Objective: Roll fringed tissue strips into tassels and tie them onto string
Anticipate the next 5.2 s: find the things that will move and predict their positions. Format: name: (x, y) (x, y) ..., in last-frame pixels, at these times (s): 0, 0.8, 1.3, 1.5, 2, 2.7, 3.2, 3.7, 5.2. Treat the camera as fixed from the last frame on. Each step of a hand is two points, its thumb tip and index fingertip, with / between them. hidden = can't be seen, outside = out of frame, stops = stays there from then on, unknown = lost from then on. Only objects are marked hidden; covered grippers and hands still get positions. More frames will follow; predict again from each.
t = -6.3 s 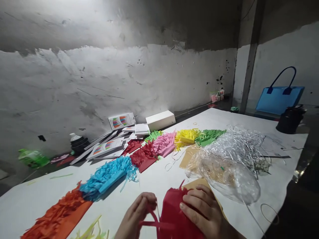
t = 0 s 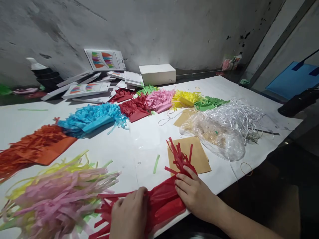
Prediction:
left hand: (141, 194)/(146, 195) (150, 217)/(161, 201) unknown
right hand: (180, 190)/(174, 189) (180, 192)/(173, 188) (179, 201)/(173, 199) (178, 195)/(176, 199) (173, 183)/(174, 184) (172, 197)/(174, 203) (174, 189)/(175, 191) (168, 196)/(171, 201) (171, 194)/(172, 200)

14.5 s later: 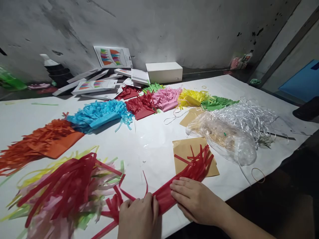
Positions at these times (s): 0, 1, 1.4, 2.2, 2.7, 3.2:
right hand: (177, 205)/(169, 196) (180, 192)/(179, 197) (173, 202)/(171, 202) (174, 197)/(177, 203) (177, 191)/(175, 198) (171, 195)/(172, 201)

